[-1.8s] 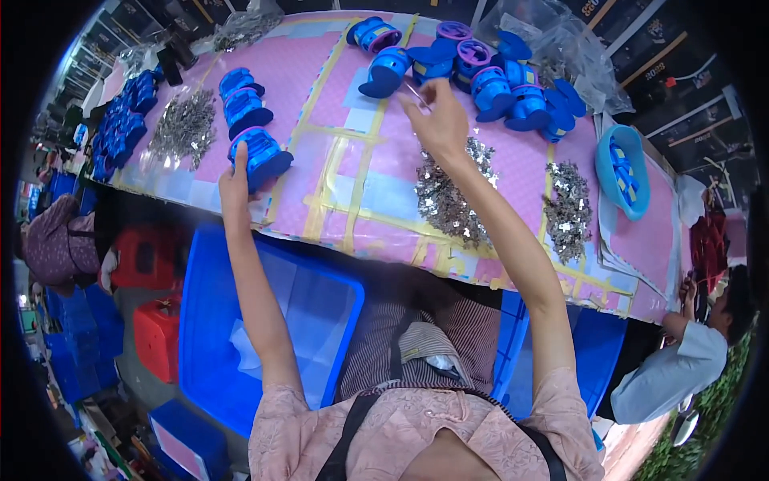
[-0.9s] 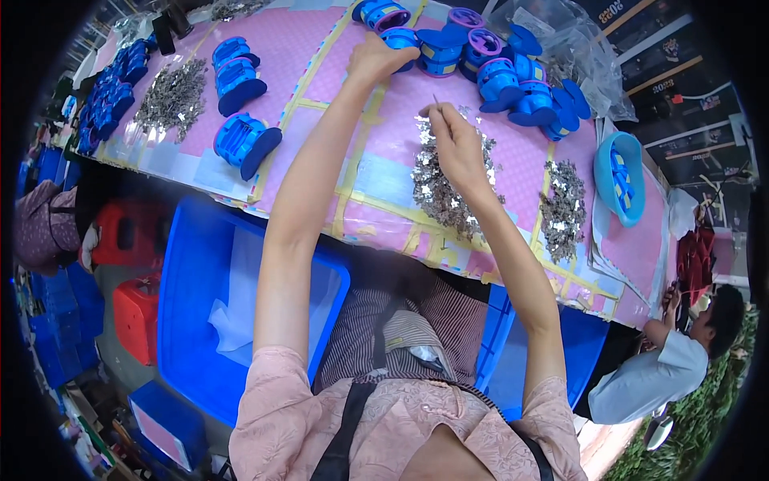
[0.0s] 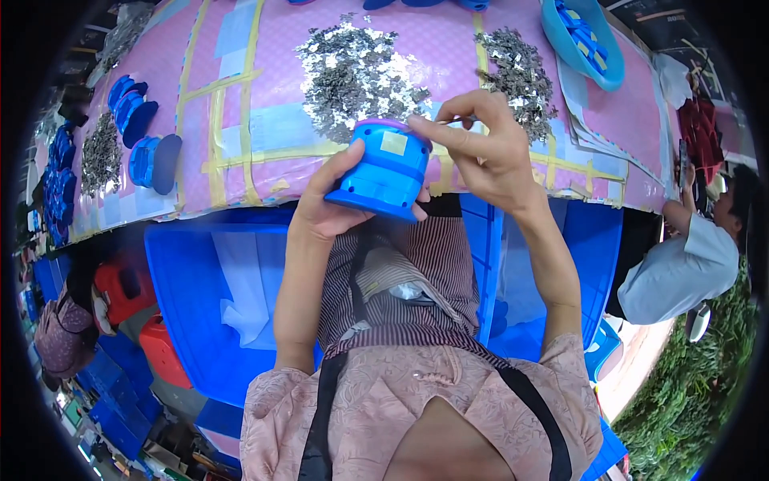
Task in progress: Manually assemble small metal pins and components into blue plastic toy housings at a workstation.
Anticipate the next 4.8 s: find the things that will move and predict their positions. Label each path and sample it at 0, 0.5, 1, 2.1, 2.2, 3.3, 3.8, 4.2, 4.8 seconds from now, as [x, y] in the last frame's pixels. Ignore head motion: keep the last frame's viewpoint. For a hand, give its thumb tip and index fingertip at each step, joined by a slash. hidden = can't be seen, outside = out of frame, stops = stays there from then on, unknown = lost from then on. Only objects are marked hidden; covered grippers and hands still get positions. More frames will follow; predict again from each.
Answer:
blue toy housing with purple rim: [383, 170] [399, 158] [364, 166] [341, 162] [353, 161] [361, 173] [313, 151] [277, 142] [273, 147]
thin metal pin tool: hidden hidden hidden [471, 150] hidden hidden [446, 72] [468, 107] hidden
small blue cover with yellow tape: [393, 144] [572, 26] hidden hidden hidden hidden hidden hidden hidden
small metal contact plate: hidden hidden hidden hidden hidden [426, 86] [432, 77] [409, 109] [400, 136]
left hand: [353, 139]/[422, 148] [360, 143]/[385, 131] [345, 134]/[364, 132] [305, 143]/[333, 129] [303, 142]/[337, 130] [317, 158]/[380, 144] [287, 140]/[316, 124] [248, 126]/[228, 127] [389, 153]/[386, 137]
right hand: [448, 142]/[414, 118] [577, 32]/[566, 44] [397, 190]/[412, 201] [410, 160]/[404, 145] [407, 172]/[414, 112] [437, 93]/[434, 82] [438, 76]/[442, 63] [417, 107]/[411, 95] [418, 142]/[414, 122]

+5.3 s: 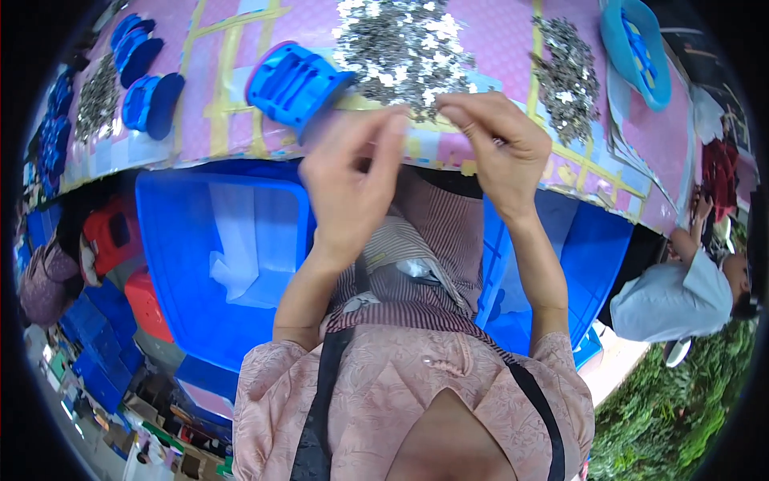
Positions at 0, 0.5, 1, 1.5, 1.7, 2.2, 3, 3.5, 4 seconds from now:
blue toy housing with purple rim: [296, 88] [334, 97] [386, 115] [384, 117] [381, 112] [390, 123] [392, 116] stops
thin metal pin tool: hidden [479, 92] hidden hidden hidden [485, 107] [525, 92] [529, 98] hidden
small metal contact plate: [437, 108] [398, 80] [429, 114] hidden hidden hidden hidden hidden hidden
left hand: [402, 129]/[398, 115] [320, 91]/[289, 75] [395, 120]/[339, 75] [403, 128]/[356, 76] [402, 123]/[353, 74] [399, 132]/[368, 87] [353, 106]/[402, 87] [416, 117]/[393, 84] [438, 128]/[383, 81]
right hand: [446, 117]/[441, 98] [408, 88]/[403, 69] [440, 122]/[449, 104] [431, 123]/[440, 118] [433, 126]/[440, 121] [443, 123]/[447, 109] [457, 89]/[455, 73] [467, 87]/[464, 81] [439, 97]/[447, 86]

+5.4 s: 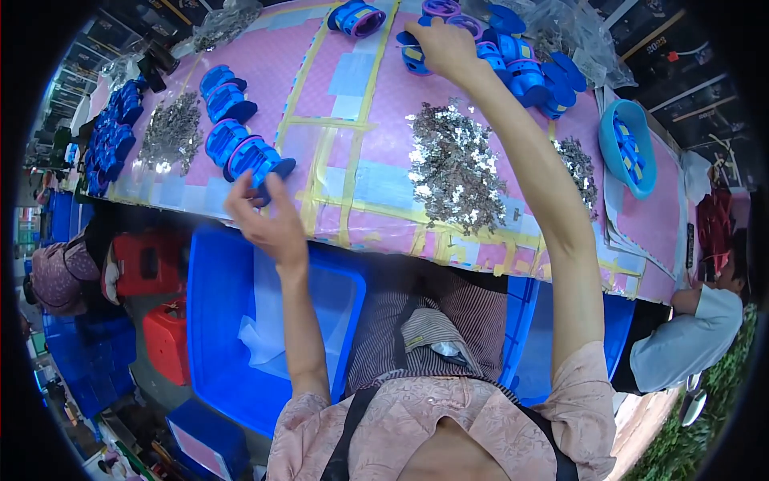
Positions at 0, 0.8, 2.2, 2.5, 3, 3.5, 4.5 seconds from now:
blue toy housing with purple rim: [416, 51] [437, 223] [495, 307] [516, 317] [526, 294] [428, 222] [527, 315]
blue toy housing with purple rim: hidden hidden [500, 383] [497, 380] [606, 326] [531, 83] hidden
small blue cover with yellow tape: hidden [431, 216] [507, 291] [529, 303] [540, 278] [439, 193] [548, 302]
left hand: [267, 177]/[243, 178] [448, 212]/[425, 190] [504, 265]/[511, 296] [537, 284]/[530, 304] [526, 252]/[544, 274] [430, 193]/[478, 206] [549, 293]/[543, 313]
right hand: [422, 52]/[413, 24] [479, 232]/[482, 221] [520, 363]/[522, 378] [493, 370]/[504, 381] [591, 331]/[609, 318] [502, 99]/[520, 91] [479, 352]/[503, 337]

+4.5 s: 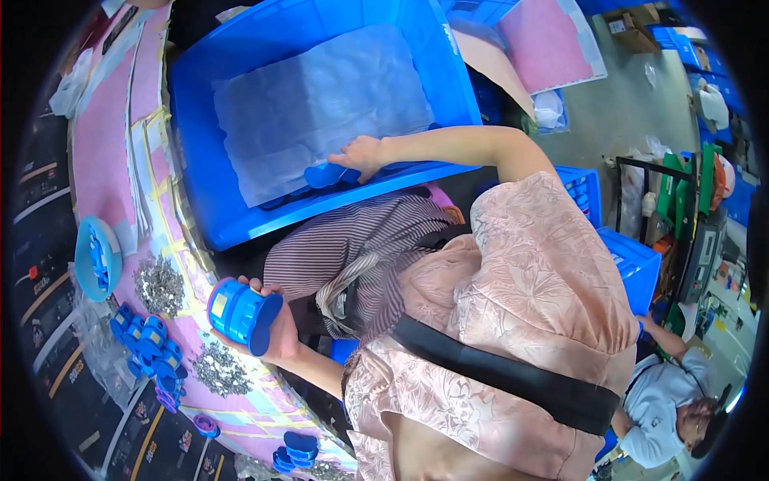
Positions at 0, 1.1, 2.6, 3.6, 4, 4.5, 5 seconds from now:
blue toy housing with purple rim: [244, 315] [263, 304] [257, 351] [279, 312] [285, 315] [282, 295] [248, 375]
pair of blue toy housings: [333, 176] [160, 346] stops
blue toy housing with purple rim: hidden [327, 148] [127, 309] hidden hidden hidden hidden
pair of blue toy housings: hidden hidden hidden [412, 139] [396, 134] [368, 124] [122, 369]
small blue cover with yellow tape: [221, 305] [245, 295] [243, 346] [259, 303] [265, 307] [265, 283] [232, 374]
left hand: [213, 330]/[235, 278] [235, 323]/[247, 281] [243, 371]/[233, 331] [247, 334]/[261, 283] [253, 337]/[268, 286] [253, 315]/[266, 271] [244, 398]/[221, 363]
right hand: [366, 181]/[336, 159] [339, 169]/[315, 151] [125, 318]/[101, 300] [392, 142]/[414, 128] [388, 126]/[408, 137] [367, 100]/[362, 122] [151, 357]/[113, 353]

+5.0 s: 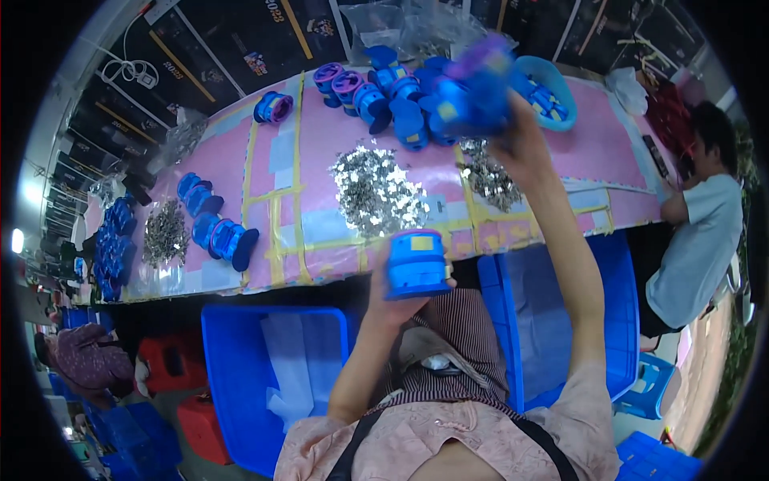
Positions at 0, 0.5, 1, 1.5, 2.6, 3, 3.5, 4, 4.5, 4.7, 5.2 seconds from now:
blue toy housing with purple rim: [418, 265] [381, 257] [379, 250] [377, 262] [422, 252] [413, 249] [427, 241] [409, 242] [388, 237] [389, 236] [429, 236]
pair of blue toy housings: [477, 90] [364, 57] hidden hidden hidden hidden hidden hidden hidden hidden hidden
small blue cover with yellow tape: [422, 243] [384, 240] [384, 229] [380, 241] [431, 231] [426, 229] [552, 87] [552, 91] hidden hidden hidden
left hand: [380, 238]/[435, 233] [344, 237]/[392, 229] [338, 230]/[390, 221] [330, 246]/[388, 230] [386, 223]/[428, 225] [379, 216]/[428, 221] [402, 226]/[422, 223] [386, 220]/[404, 219] [382, 220]/[373, 215] [383, 218]/[374, 212] [394, 227]/[414, 222]
right hand: [480, 150]/[495, 92] [362, 70]/[386, 58] [368, 79]/[382, 52] [365, 141]/[369, 118] [469, 228]/[441, 209] [439, 251]/[433, 216] [543, 90]/[553, 98] [547, 96]/[564, 95] [447, 215]/[444, 209] [427, 231]/[427, 225] [430, 257]/[411, 195]

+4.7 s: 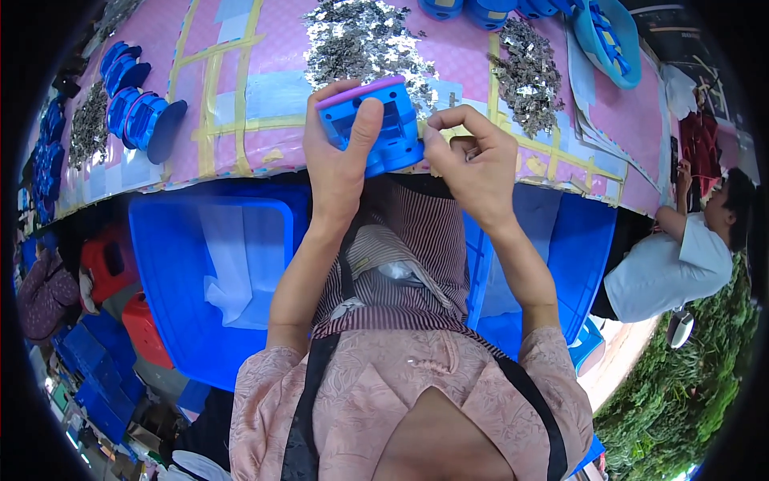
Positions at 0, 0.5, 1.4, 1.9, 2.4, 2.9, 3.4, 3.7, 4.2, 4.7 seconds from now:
blue toy housing with purple rim: [371, 127] [431, 140] [394, 172] [389, 125] [387, 119] [384, 128] [377, 137] [349, 131] [324, 114] [320, 111]
thin metal pin tool: hidden hidden hidden [479, 52] [493, 57] [511, 111] [474, 154] [442, 74] [387, 52] [389, 50]
small metal contact plate: hidden hidden hidden hidden hidden [446, 102] [414, 129] hidden hidden hidden
left hand: [372, 101]/[354, 86] [382, 115]/[409, 111] [328, 120]/[406, 135] [379, 105]/[413, 96] [382, 100]/[408, 88] [383, 114]/[395, 95] [397, 138]/[381, 84] [356, 130]/[354, 96] [315, 106]/[330, 88] [309, 100]/[324, 88]
right hand: [430, 132]/[433, 124] [424, 170]/[426, 76] [399, 196]/[420, 98] [488, 59]/[494, 53] [489, 47]/[491, 40] [452, 103]/[443, 89] [431, 131]/[423, 117] [396, 93]/[400, 86] [368, 62]/[380, 48] [372, 64]/[380, 54]

